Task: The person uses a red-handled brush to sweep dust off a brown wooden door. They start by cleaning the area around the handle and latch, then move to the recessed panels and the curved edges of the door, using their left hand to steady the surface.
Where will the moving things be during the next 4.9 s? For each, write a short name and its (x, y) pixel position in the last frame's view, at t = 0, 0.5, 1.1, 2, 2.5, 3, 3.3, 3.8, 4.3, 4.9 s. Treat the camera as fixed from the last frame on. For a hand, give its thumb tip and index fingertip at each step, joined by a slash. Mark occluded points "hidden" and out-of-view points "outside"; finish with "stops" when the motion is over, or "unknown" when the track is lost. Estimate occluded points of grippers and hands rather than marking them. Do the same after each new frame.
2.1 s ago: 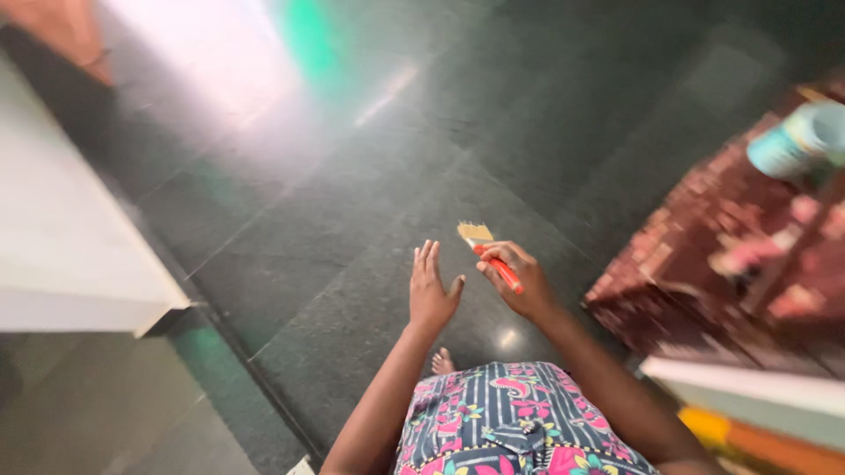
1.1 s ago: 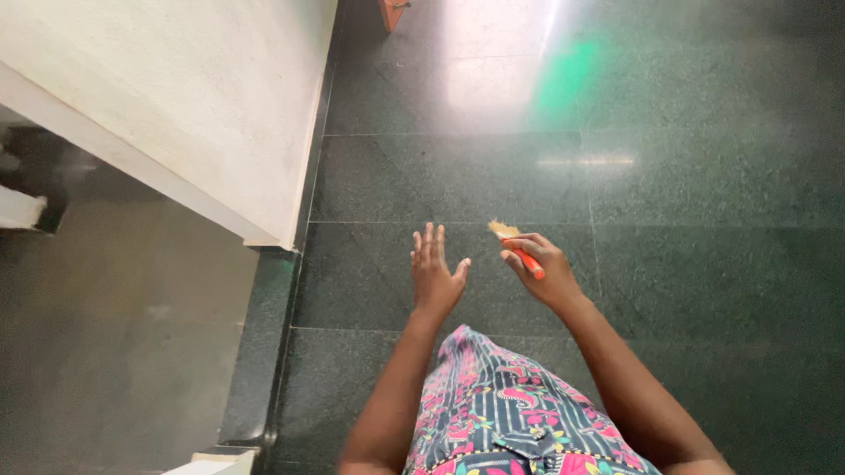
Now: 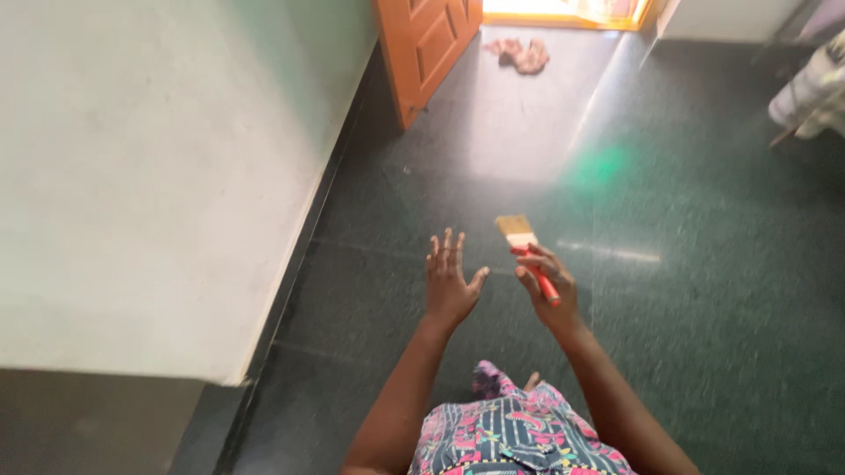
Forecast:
red-handled paintbrush: (528, 257) (544, 198) (524, 118) outside outside outside outside outside outside outside
left hand: (485, 272)/(459, 234) (501, 221)/(471, 186) (493, 135)/(464, 103) outside outside outside outside outside outside outside
right hand: (517, 268)/(519, 258) (543, 201)/(539, 198) (519, 126)/(518, 118) outside outside outside outside outside outside outside

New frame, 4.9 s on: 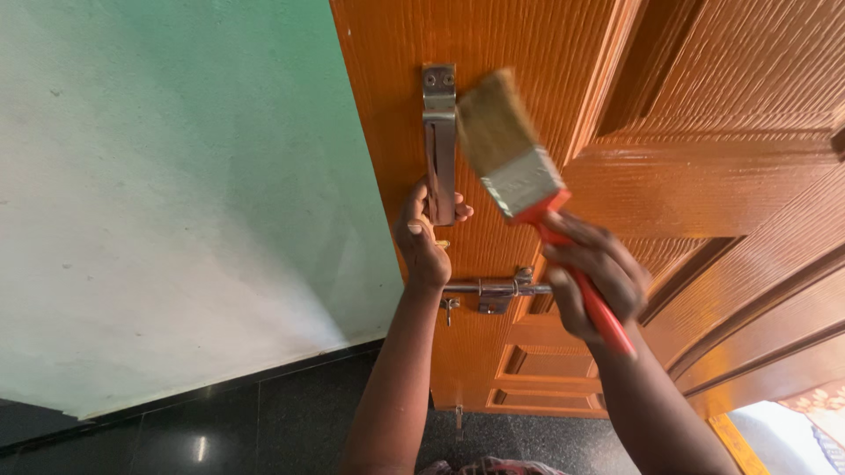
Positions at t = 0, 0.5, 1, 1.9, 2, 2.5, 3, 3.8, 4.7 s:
red-handled paintbrush: (543, 212) (571, 255) (559, 264) (626, 147) (582, 154) (510, 127) (528, 105) (708, 136) (399, 181)
left hand: (410, 227)/(440, 177) (414, 199)/(444, 185) (431, 157)/(440, 129) (453, 132)/(429, 146) (454, 129)/(433, 151) (451, 152)/(444, 165) (442, 158)/(429, 175) (442, 151)/(433, 170) (410, 163)/(425, 156)
right hand: (555, 267)/(553, 251) (604, 287)/(595, 286) (580, 277)/(579, 284) (676, 183)/(670, 158) (618, 181)/(623, 158) (548, 143)/(547, 118) (553, 137)/(560, 109) (662, 186)/(697, 171) (399, 210)/(406, 189)

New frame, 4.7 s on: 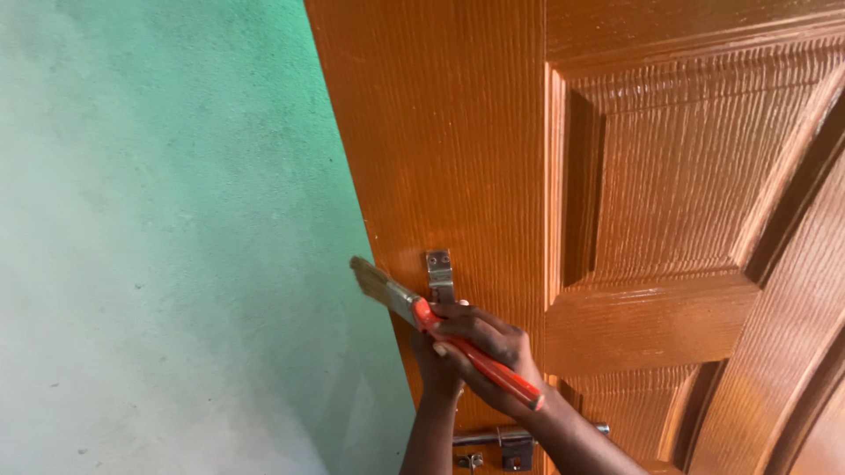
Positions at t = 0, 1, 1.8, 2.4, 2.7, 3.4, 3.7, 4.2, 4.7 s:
red-handled paintbrush: (436, 326) (486, 296) (547, 301) (475, 317) (468, 245) (462, 223) (427, 209) (602, 170) (461, 168)
left hand: (435, 312)/(447, 304) (469, 312)/(463, 321) (478, 320)/(473, 331) (481, 319)/(475, 320) (485, 327)/(476, 331) (488, 333)/(479, 333) (484, 328)/(478, 335) stops
right hand: (438, 350)/(442, 331) (479, 335)/(495, 315) (573, 310)/(573, 307) (480, 343)/(489, 333) (487, 273)/(491, 257) (446, 258)/(459, 238) (439, 238)/(441, 215) (619, 196)/(625, 179) (453, 199)/(460, 186)

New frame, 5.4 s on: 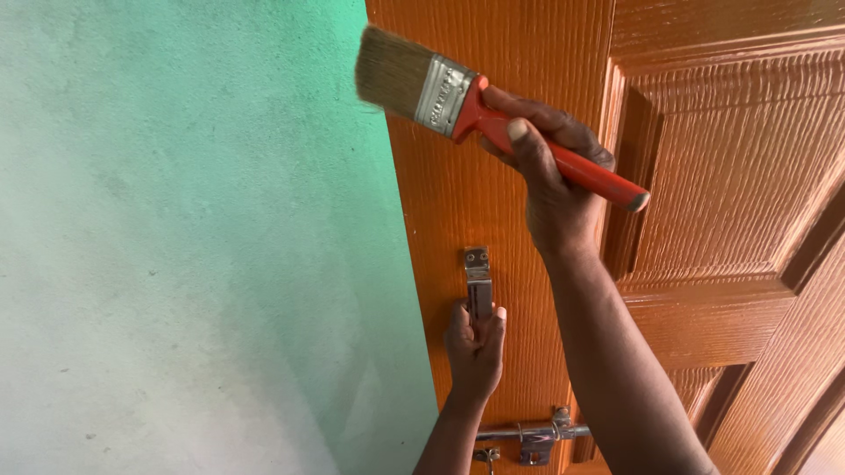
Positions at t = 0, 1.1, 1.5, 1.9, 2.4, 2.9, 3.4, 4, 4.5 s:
red-handled paintbrush: (488, 116) (528, 58) (458, 50) outside (407, 38) outside outside (609, 95) (644, 176)
left hand: (501, 313)/(495, 315) (501, 308)/(495, 317) (501, 307)/(492, 318) (495, 306)/(489, 314) (499, 307)/(493, 314) (499, 311)/(490, 323) (490, 310)/(480, 320) (468, 312)/(461, 324) (474, 315)/(466, 330)
right hand: (519, 129)/(504, 106) (523, 88)/(526, 64) (471, 81)/(470, 41) (563, 44)/(580, 7) (394, 101)/(402, 61) (419, 45)/(423, 10) (511, 24)/outside (626, 130)/(634, 108) (666, 208)/(668, 190)

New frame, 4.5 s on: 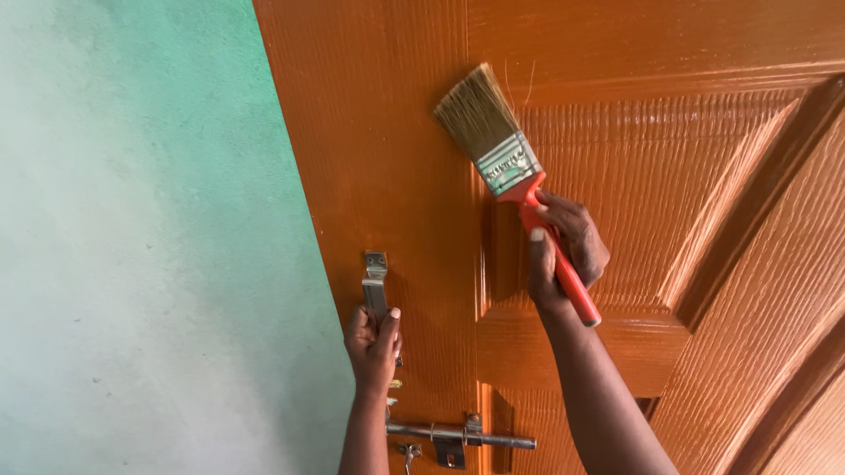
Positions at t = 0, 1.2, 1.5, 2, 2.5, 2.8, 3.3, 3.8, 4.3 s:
red-handled paintbrush: (524, 195) (530, 225) (529, 226) (537, 225) (497, 242) (498, 330) (552, 369) (578, 205) (514, 315)
left hand: (394, 312)/(386, 324) (381, 306)/(378, 314) (381, 308)/(376, 316) (376, 302)/(370, 315) (376, 302)/(370, 318) (374, 306)/(364, 323) stops
right hand: (538, 227)/(546, 210) (536, 259)/(548, 245) (533, 260)/(545, 246) (538, 262)/(555, 244) (493, 279)/(502, 255) (496, 360)/(497, 340) (560, 397)/(558, 382) (565, 218)/(567, 202) (509, 343)/(510, 328)

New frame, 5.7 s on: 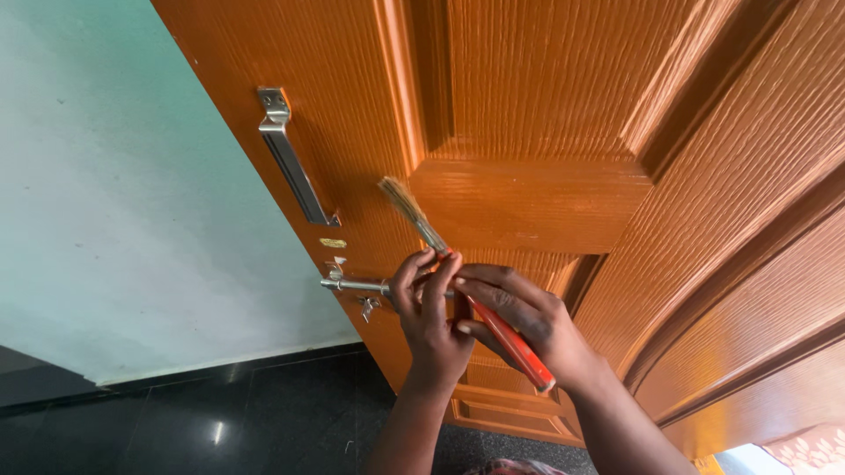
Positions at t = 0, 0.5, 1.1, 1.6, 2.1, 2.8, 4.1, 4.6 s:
red-handled paintbrush: (457, 274) (408, 289) (594, 274) (496, 251) (428, 265) (566, 262) (660, 257) (471, 224)
left hand: (472, 284)/(457, 256) (422, 278)/(419, 273) (589, 264)/(597, 254) (522, 245)/(504, 235) (446, 244)/(427, 249) (587, 256)/(567, 246) (671, 243)/(664, 244) (489, 211)/(464, 215)
right hand: (469, 335)/(463, 287) (602, 244)/(624, 219) (589, 245)/(639, 198) (578, 249)/(626, 206) (577, 251)/(630, 203) (573, 256)/(627, 204) (587, 242)/(610, 205) (569, 256)/(618, 206)

